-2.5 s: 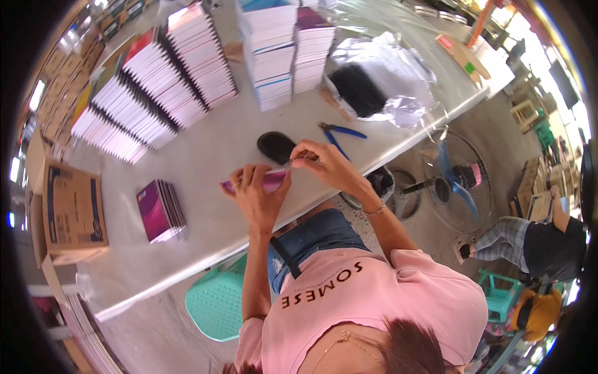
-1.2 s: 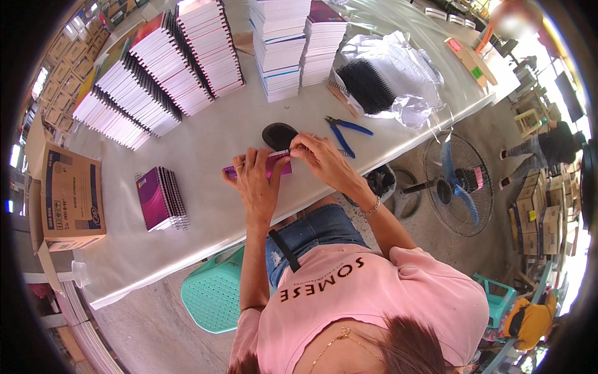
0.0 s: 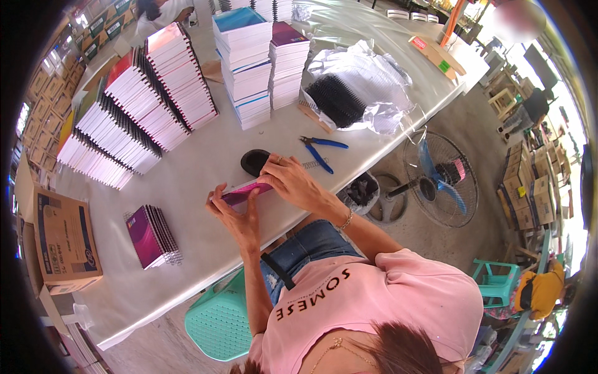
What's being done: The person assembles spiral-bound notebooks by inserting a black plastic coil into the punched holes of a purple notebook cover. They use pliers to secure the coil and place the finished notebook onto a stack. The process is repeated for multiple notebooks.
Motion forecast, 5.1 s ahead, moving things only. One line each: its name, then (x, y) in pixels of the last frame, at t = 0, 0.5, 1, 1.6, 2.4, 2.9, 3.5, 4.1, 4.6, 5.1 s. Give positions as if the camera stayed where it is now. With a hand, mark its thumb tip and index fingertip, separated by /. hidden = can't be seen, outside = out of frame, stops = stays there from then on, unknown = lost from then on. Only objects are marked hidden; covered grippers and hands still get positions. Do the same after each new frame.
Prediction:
purple notebook: (245, 193) (241, 204) (238, 207) (235, 211) (246, 207) (248, 207) (249, 208) (251, 208) (252, 197) (255, 202)
black spiral coil: (299, 167) (291, 195) (282, 204) (285, 208) (281, 205) (275, 204) (269, 206) (267, 206) (253, 184) (258, 195)
black rounded rubber pad: (256, 162) (257, 166) (258, 170) (285, 190) (274, 190) (271, 185) (268, 175) (250, 198) (257, 158) (257, 158)
blue-handled pliers: (319, 150) (319, 150) (319, 150) (319, 150) (319, 150) (319, 150) (319, 150) (319, 150) (319, 150) (297, 171)
left hand: (256, 190)/(224, 184) (253, 206)/(219, 197) (252, 210)/(218, 199) (250, 212)/(219, 202) (264, 211)/(220, 189) (267, 213)/(218, 186) (266, 214)/(220, 185) (265, 213)/(224, 185) (243, 201)/(227, 195) (241, 210)/(239, 205)
right hand: (263, 182)/(264, 179) (264, 184)/(256, 163) (256, 195)/(250, 172) (285, 199)/(275, 195) (294, 200)/(275, 189) (281, 198)/(274, 189) (270, 192)/(267, 181) (261, 206)/(253, 197) (289, 159)/(295, 132) (294, 188)/(295, 157)

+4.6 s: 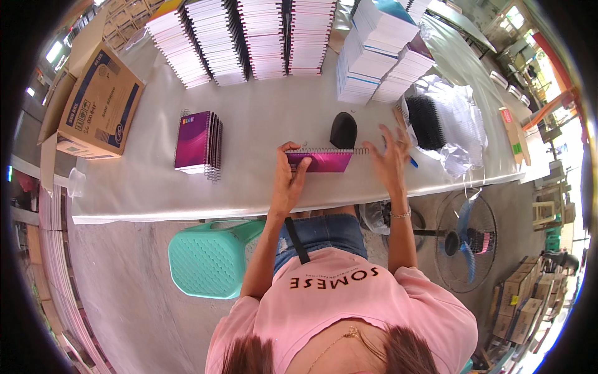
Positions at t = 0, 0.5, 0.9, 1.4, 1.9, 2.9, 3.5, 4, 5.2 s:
purple notebook: (320, 161) (321, 167) (324, 163) (304, 155) (187, 138) (193, 140) (198, 134) (198, 134) (188, 139)
black spiral coil: (327, 151) (329, 162) (331, 156) (306, 142) (168, 129) (178, 131) (180, 119) (180, 119) (175, 130)
blue-handled pliers: (410, 159) (374, 162) (306, 187) (333, 193) (391, 155) (392, 155) (392, 155) (389, 156) (393, 162)
left hand: (310, 160)/(297, 147) (305, 167)/(304, 161) (300, 170)/(304, 161) (282, 162)/(282, 149) (168, 147)/(166, 152) (171, 145)/(174, 138) (223, 132)/(186, 106) (216, 130)/(181, 106) (160, 126)/(179, 138)
right hand: (365, 148)/(381, 128) (363, 174)/(379, 149) (305, 202)/(314, 173) (329, 183)/(326, 176) (385, 158)/(393, 143) (385, 157)/(393, 143) (385, 156)/(393, 142) (382, 156)/(391, 143) (199, 140)/(214, 133)

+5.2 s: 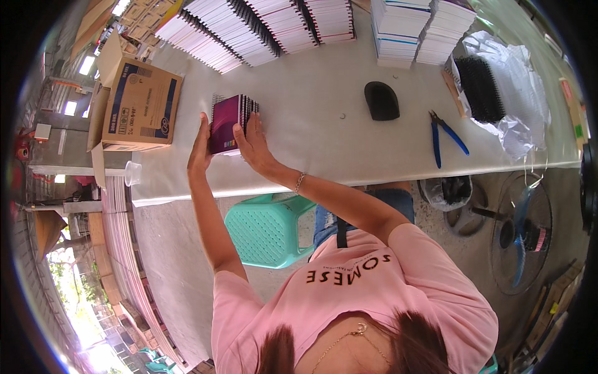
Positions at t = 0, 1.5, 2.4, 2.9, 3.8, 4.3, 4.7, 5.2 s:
purple notebook: (462, 4) (462, 4) (462, 4) (462, 4) outside (359, 126) (335, 138) (333, 141)
left hand: (199, 115)/(222, 121) (190, 135)/(218, 129) (196, 152)/(215, 139) (192, 193)/(196, 178) (235, 160)/(247, 146) (342, 129)/(344, 122) (334, 141)/(340, 133) (339, 149)/(347, 137)
right hand: (234, 124)/(254, 113) (269, 122)/(263, 117) (270, 116)/(261, 112) outside (470, 13)/(476, 17) (409, 126)/(412, 117) (475, 91)/(485, 84) (471, 106)/(479, 98)

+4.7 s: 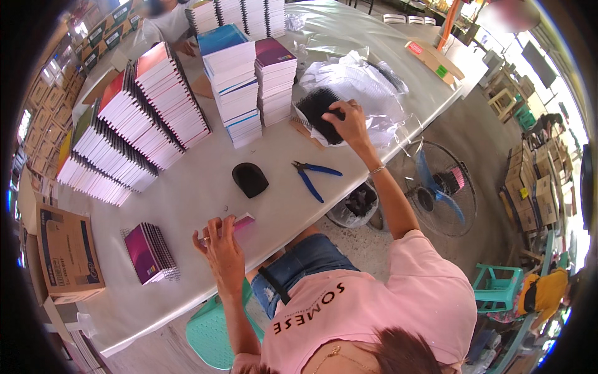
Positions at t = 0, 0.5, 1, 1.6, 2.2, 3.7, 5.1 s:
black spiral coil: hidden hidden hidden (307, 136) (286, 147) (259, 197) (281, 213)
black rounded rubber pad: (249, 180) (249, 180) (249, 180) (249, 180) (249, 180) (249, 180) (252, 193)
left hand: (230, 231)/(231, 222) (237, 235)/(238, 222) (259, 221)/(238, 219) (262, 219)/(239, 221) (257, 215)/(239, 219) (241, 214)/(222, 209) (253, 227)/(215, 220)
right hand: (327, 118)/(333, 107) (329, 133)/(332, 123) (333, 127)/(336, 120) (325, 143)/(326, 134) (322, 147)/(320, 131) (257, 200)/(257, 195) (265, 202)/(256, 191)

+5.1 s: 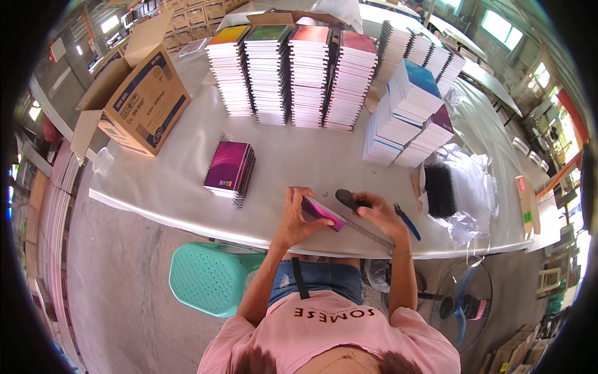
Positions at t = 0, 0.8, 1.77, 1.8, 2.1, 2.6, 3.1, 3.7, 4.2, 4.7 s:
purple notebook: (322, 214) (322, 215) (327, 217) (326, 217) (328, 218) (333, 222) (324, 215) (343, 215) stops
black spiral coil: (363, 231) (351, 230) (355, 236) (353, 237) (352, 233) (349, 230) (348, 235) (349, 210) (346, 204) (345, 206)
black rounded rubber pad: (351, 200) (354, 216) (366, 231) (360, 225) (357, 218) (359, 218) (346, 228) (370, 197) stops
blue-handled pliers: (405, 220) (405, 220) (405, 220) (405, 220) (405, 220) (405, 220) (405, 220) (405, 220) (408, 223) (347, 233)
left hand: (332, 224)/(312, 195) (332, 227)/(314, 196) (337, 229)/(314, 186) (336, 229)/(313, 185) (333, 226)/(316, 187) (326, 224)/(324, 201) (326, 224)/(326, 200) (331, 212)/(327, 202) (325, 212)/(322, 202) (320, 212)/(318, 208)
right hand: (358, 214)/(353, 202) (354, 232)/(355, 221) (386, 243)/(372, 230) (373, 238)/(368, 226) (371, 243)/(365, 227) (360, 232)/(361, 223) (355, 238)/(352, 226) (371, 204)/(384, 185) (402, 229)/(414, 213) (339, 246)/(350, 215)

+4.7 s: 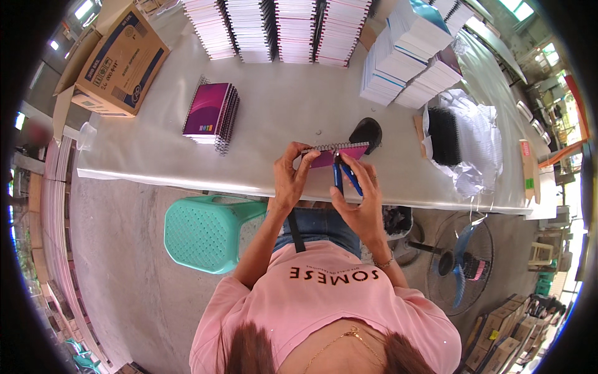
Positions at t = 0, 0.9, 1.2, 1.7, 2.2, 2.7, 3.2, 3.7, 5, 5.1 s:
purple notebook: (336, 155) (336, 150) (332, 150) (213, 89) (205, 110) stops
purple notebook: (449, 60) (449, 60) (449, 60) (449, 60) (449, 60) (449, 60) (449, 60) (450, 56) (314, 146) (311, 149)
black spiral coil: (340, 146) (338, 140) (336, 137) (215, 63) hidden hidden hidden hidden hidden hidden
blue-handled pliers: (343, 174) (317, 180) (323, 192) (400, 154) stops
left hand: (312, 153)/(310, 149) (308, 158)/(312, 147) (306, 160)/(309, 146) (184, 96)/(186, 84) (217, 75)/(232, 74) (223, 85)/(215, 76) (219, 85)/(211, 77) (232, 77)/(217, 60) (318, 142)/(326, 133) (314, 149)/(321, 138)
right hand: (334, 191)/(346, 155) (317, 196)/(323, 166) (333, 191)/(320, 174) (395, 157)/(400, 144) (395, 158)/(399, 145) (425, 124)/(426, 115) (465, 52)/(464, 56) (445, 57)/(447, 64) (458, 158)/(463, 157) (455, 157)/(457, 158)

